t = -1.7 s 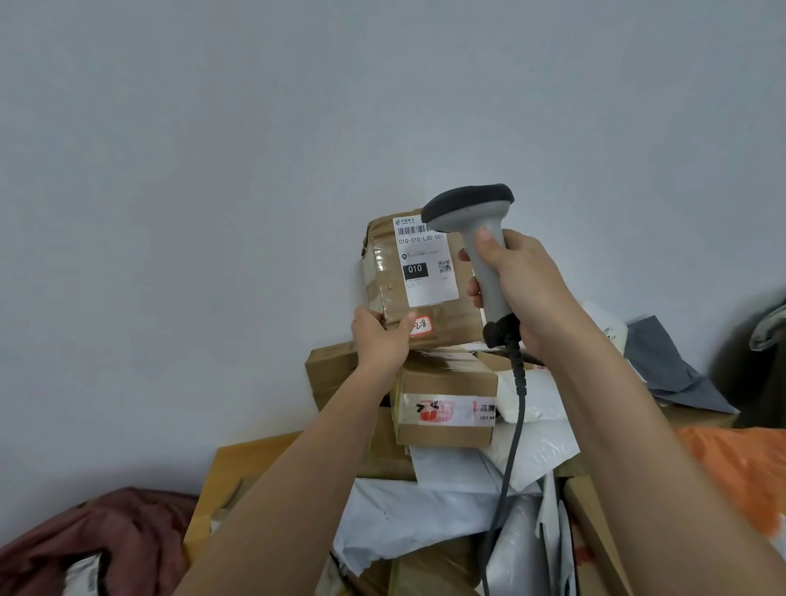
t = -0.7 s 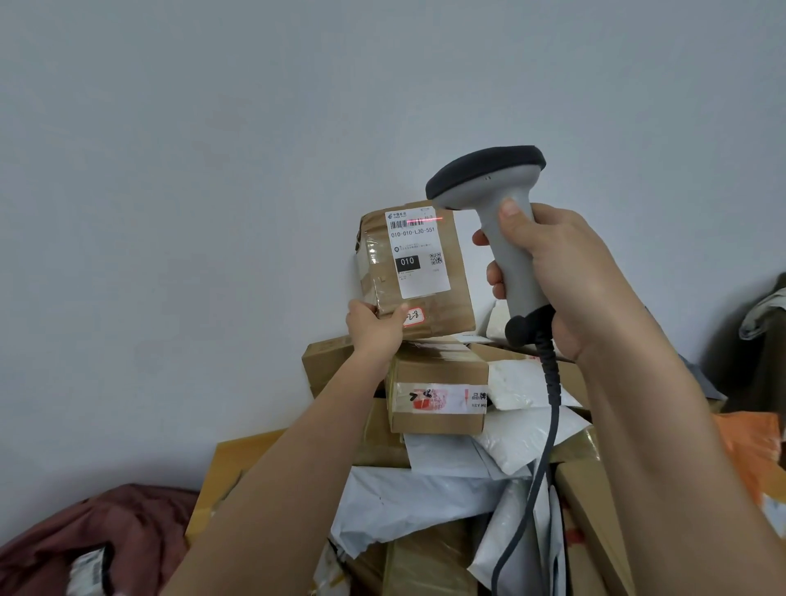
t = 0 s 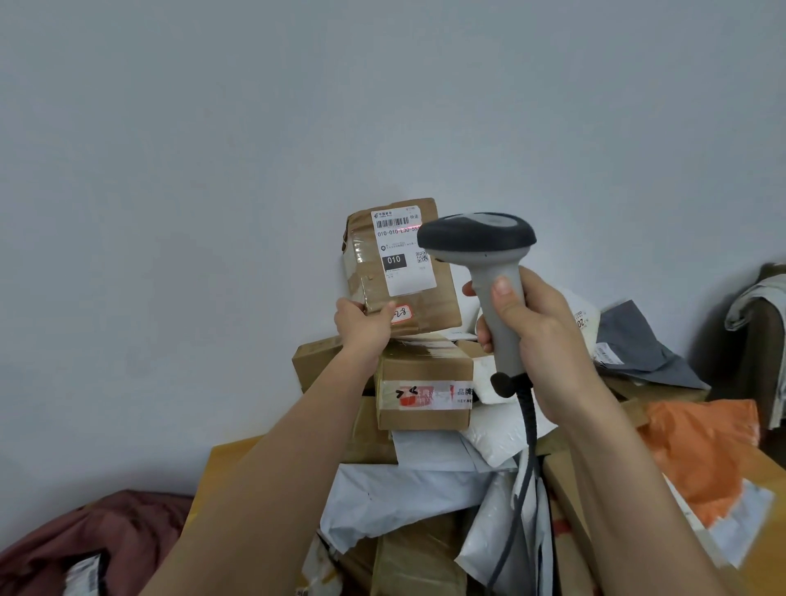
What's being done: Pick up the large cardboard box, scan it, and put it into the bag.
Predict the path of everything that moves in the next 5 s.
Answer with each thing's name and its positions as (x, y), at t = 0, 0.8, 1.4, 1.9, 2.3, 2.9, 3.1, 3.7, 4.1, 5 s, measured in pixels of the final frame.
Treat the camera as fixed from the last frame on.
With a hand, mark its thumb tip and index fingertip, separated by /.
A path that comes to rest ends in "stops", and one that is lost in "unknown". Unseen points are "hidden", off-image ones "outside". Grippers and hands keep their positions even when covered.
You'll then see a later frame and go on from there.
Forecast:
grey barcode scanner: (494, 276) (510, 318) (490, 307) (343, 340) (58, 457) outside outside (116, 553) (140, 554) (127, 567)
large cardboard box with 010 label: (400, 267) (402, 266) (387, 266) (262, 287) (30, 415) outside outside (112, 552) (118, 561) (115, 564)
left hand: (390, 301)/(364, 302) (392, 301)/(364, 302) (375, 302)/(353, 305) (235, 353)/(240, 341) outside outside outside (59, 572)/(70, 571) outside/(61, 595) outside
right hand: (494, 277)/(468, 292) (508, 327)/(484, 332) (465, 320)/(475, 305) (321, 357)/(331, 328) (29, 488)/(39, 451) outside outside (95, 579)/(118, 546) (121, 579)/(138, 555) (102, 589)/(128, 560)

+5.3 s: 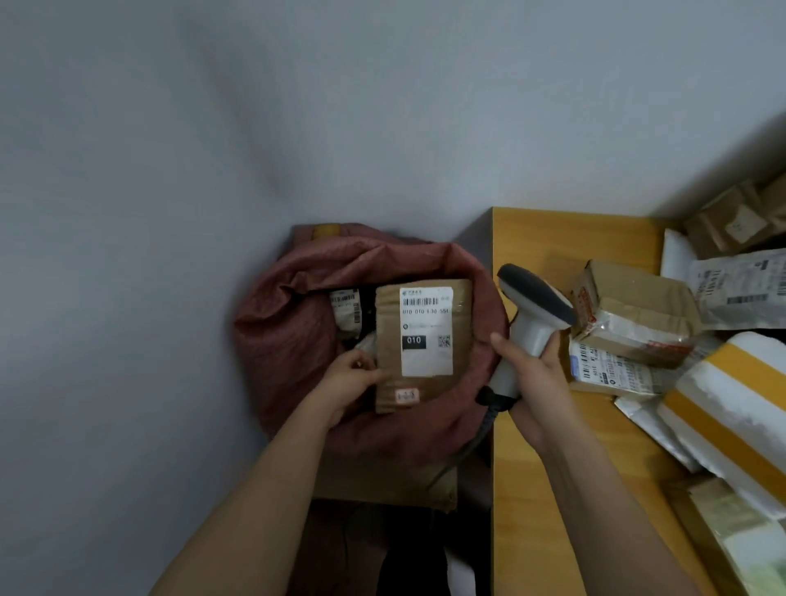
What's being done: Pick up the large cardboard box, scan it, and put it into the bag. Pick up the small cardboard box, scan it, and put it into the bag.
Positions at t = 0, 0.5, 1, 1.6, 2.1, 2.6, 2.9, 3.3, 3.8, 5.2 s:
grey barcode scanner: (531, 326) (517, 355) (531, 358) (531, 334) (571, 353) (589, 385) (685, 452) (752, 568) outside outside
large cardboard box with 010 label: (422, 342) (350, 416) stops
flat cardboard box with yellowish tape: (734, 535) (734, 535) (734, 535) (734, 535) (734, 535) (734, 535) (734, 535) (734, 535) (734, 535) (670, 537)
dark red woven sack: (366, 344) (362, 350) (368, 365) (348, 362) (367, 365) (362, 367) (356, 380) (353, 398) stops
left hand: (390, 374)/(376, 371) (397, 419)/(373, 403) (353, 440)/(330, 443) (253, 402)/(253, 399) unknown
right hand: (490, 335)/(521, 305) (481, 367)/(503, 342) (497, 370)/(516, 348) (497, 344)/(525, 330) (537, 361)/(564, 352) (552, 395)/(569, 382) (641, 459)/(643, 439) (709, 581)/(689, 542) outside outside

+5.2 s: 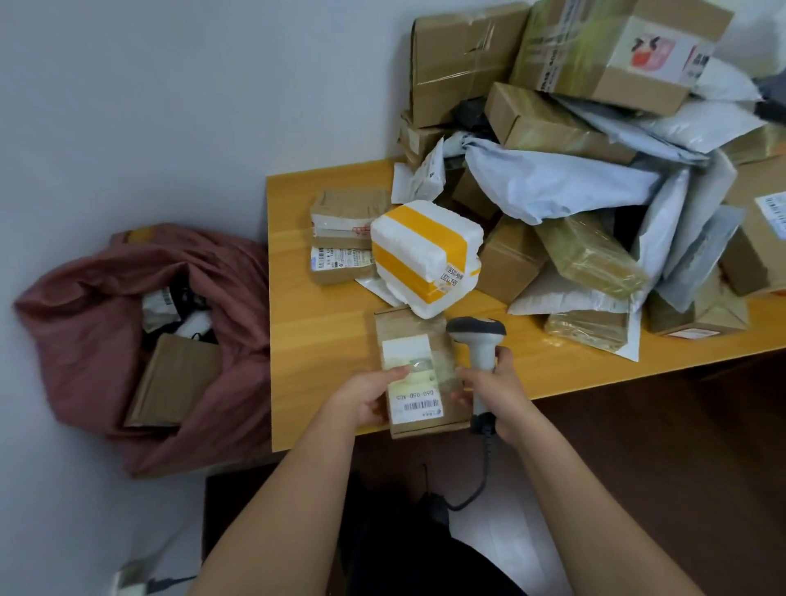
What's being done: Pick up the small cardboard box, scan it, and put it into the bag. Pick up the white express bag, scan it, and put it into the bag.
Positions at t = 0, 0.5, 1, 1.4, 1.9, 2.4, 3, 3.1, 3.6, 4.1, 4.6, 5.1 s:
grey barcode scanner: (480, 353) (427, 355) (398, 321) (373, 252) (312, 184) (279, 163) (214, 125) (208, 120) (188, 188) (189, 223) (222, 219) (348, 191)
flat cardboard box with yellowish tape: (418, 371) (358, 378) (303, 340) (268, 276) (292, 286) (226, 275) (207, 290) (207, 292) (165, 348) (151, 325) (153, 331) (156, 332)
left hand: (414, 372)/(402, 384) (350, 382)/(346, 387) (286, 339)/(288, 346) (267, 308)/(277, 304) (264, 331)/(255, 261) (220, 287)/(224, 297) (206, 299)/(208, 305) (203, 300)/(206, 308) (150, 340)/(159, 355) (119, 318)/(141, 327) (159, 320)/(170, 327) (267, 241)/(274, 246)
right hand: (458, 368)/(477, 350) (405, 374)/(422, 352) (373, 345)/(390, 317) (327, 266)/(369, 249) (285, 243)/(310, 174) (273, 152)/(267, 171) (199, 92)/(209, 136) (195, 85)/(204, 135) (144, 179)/(173, 203) (160, 222)/(178, 233) (196, 219)/(212, 228) (324, 209)/(331, 202)

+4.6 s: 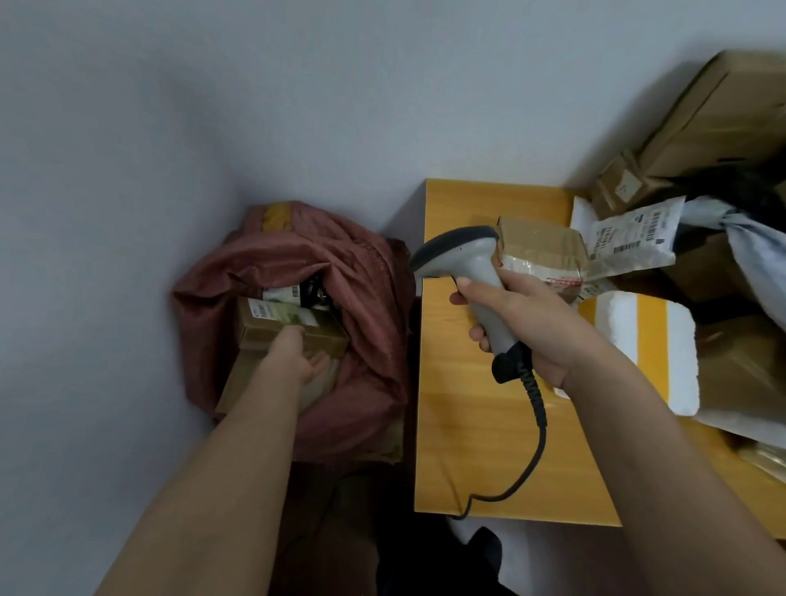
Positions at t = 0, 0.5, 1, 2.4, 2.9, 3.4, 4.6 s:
grey barcode scanner: (479, 280) (661, 293) (719, 359) (677, 336) (633, 339) (577, 360) (650, 321)
white express bag with yellow stripes: (641, 348) (641, 348) (648, 362) (579, 381) (573, 411) (524, 410) (514, 366)
left hand: (311, 329)/(312, 333) (469, 286)/(467, 289) (639, 357)/(577, 338) (553, 365)/(536, 365) (525, 335)/(544, 374) (478, 415)/(450, 390) (517, 443)/(452, 333)
right hand: (455, 277)/(453, 281) (623, 309)/(625, 297) (705, 388)/(703, 343) (650, 363)/(662, 324) (612, 368)/(624, 326) (567, 389)/(570, 350) (633, 338)/(631, 314)

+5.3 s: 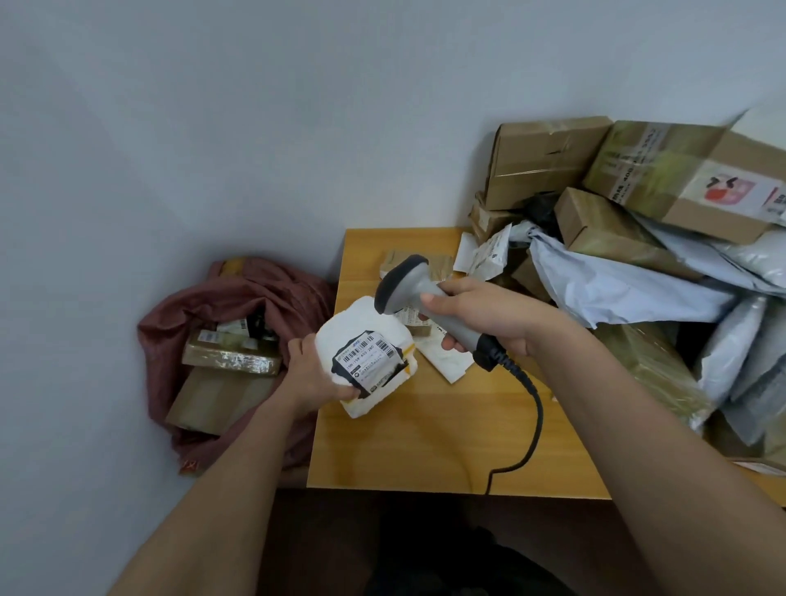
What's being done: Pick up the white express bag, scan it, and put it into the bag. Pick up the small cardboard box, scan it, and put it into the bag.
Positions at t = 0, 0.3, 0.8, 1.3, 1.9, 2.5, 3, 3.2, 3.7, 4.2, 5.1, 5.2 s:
grey barcode scanner: (425, 301) (405, 276) (398, 259) (395, 287) (297, 294) (312, 294) (317, 269) (325, 280) (338, 282) (477, 280) (496, 301) (490, 299)
white express bag with yellow stripes: (365, 354) (333, 351) (303, 361) (240, 396) (205, 333) (232, 340) (287, 317) (284, 323) (276, 318) (268, 318) stops
small cardboard box with red-printed tape: (424, 267) (424, 267) (424, 267) (424, 267) (424, 267) (424, 267) (424, 267) (424, 267) (424, 267) (424, 267) (414, 299) (414, 299)
dark red woven sack: (236, 359) (236, 359) (236, 359) (236, 359) (236, 359) (234, 341) (238, 330) (244, 335) (241, 350) stops
left hand: (356, 395)/(322, 339) (334, 391)/(286, 338) (310, 399)/(250, 353) (263, 408)/(191, 425) (206, 358)/(165, 318) (216, 365)/(199, 315) (271, 336)/(263, 310) (260, 331)/(255, 314) (251, 327)/(252, 317) (382, 303)/(383, 280) (415, 331)/(410, 297) (412, 331)/(407, 304)
right hand: (418, 292)/(417, 301) (399, 266)/(401, 287) (391, 248)/(386, 265) (374, 322)/(382, 310) (270, 307)/(281, 298) (285, 303)/(297, 297) (289, 279)/(306, 272) (297, 292)/(312, 283) (309, 298)/(324, 285) (449, 300)/(456, 280) (469, 319)/(480, 295) (463, 316)/(474, 294)

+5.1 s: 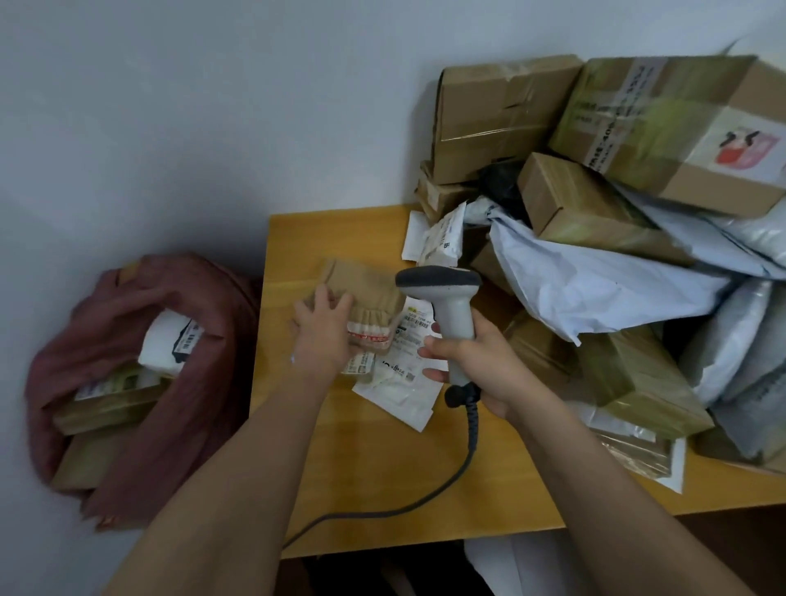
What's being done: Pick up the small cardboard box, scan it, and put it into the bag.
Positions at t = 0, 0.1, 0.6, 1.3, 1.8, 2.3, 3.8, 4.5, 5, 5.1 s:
grey barcode scanner: (452, 315) (443, 312) (435, 285) (437, 250) (451, 211) (438, 203) (205, 285) (391, 302) (472, 299) (462, 302)
small cardboard box with red-printed tape: (356, 304) (356, 304) (364, 298) (335, 292) (320, 300) (307, 304) (88, 369) (89, 383) stops
small box covered by a white label: (356, 364) (356, 364) (356, 364) (356, 364) (356, 364) (356, 364) (356, 364) (354, 359) (377, 353) (384, 342)
left hand: (358, 346)/(349, 305) (354, 347)/(345, 314) (334, 294)/(340, 286) (327, 303)/(325, 297) (312, 314)/(312, 312) (299, 315)/(305, 317) (67, 371)/(28, 401) (324, 389)/(308, 322) (338, 394)/(352, 323) (340, 387)/(361, 307)
right hand: (419, 340)/(431, 307) (410, 337)/(423, 305) (397, 307)/(409, 275) (406, 257)/(411, 259) (435, 194)/(424, 223) (419, 178)/(395, 219) (183, 290)/(195, 293) (367, 307)/(371, 309) (436, 314)/(450, 300) (421, 305)/(441, 296)

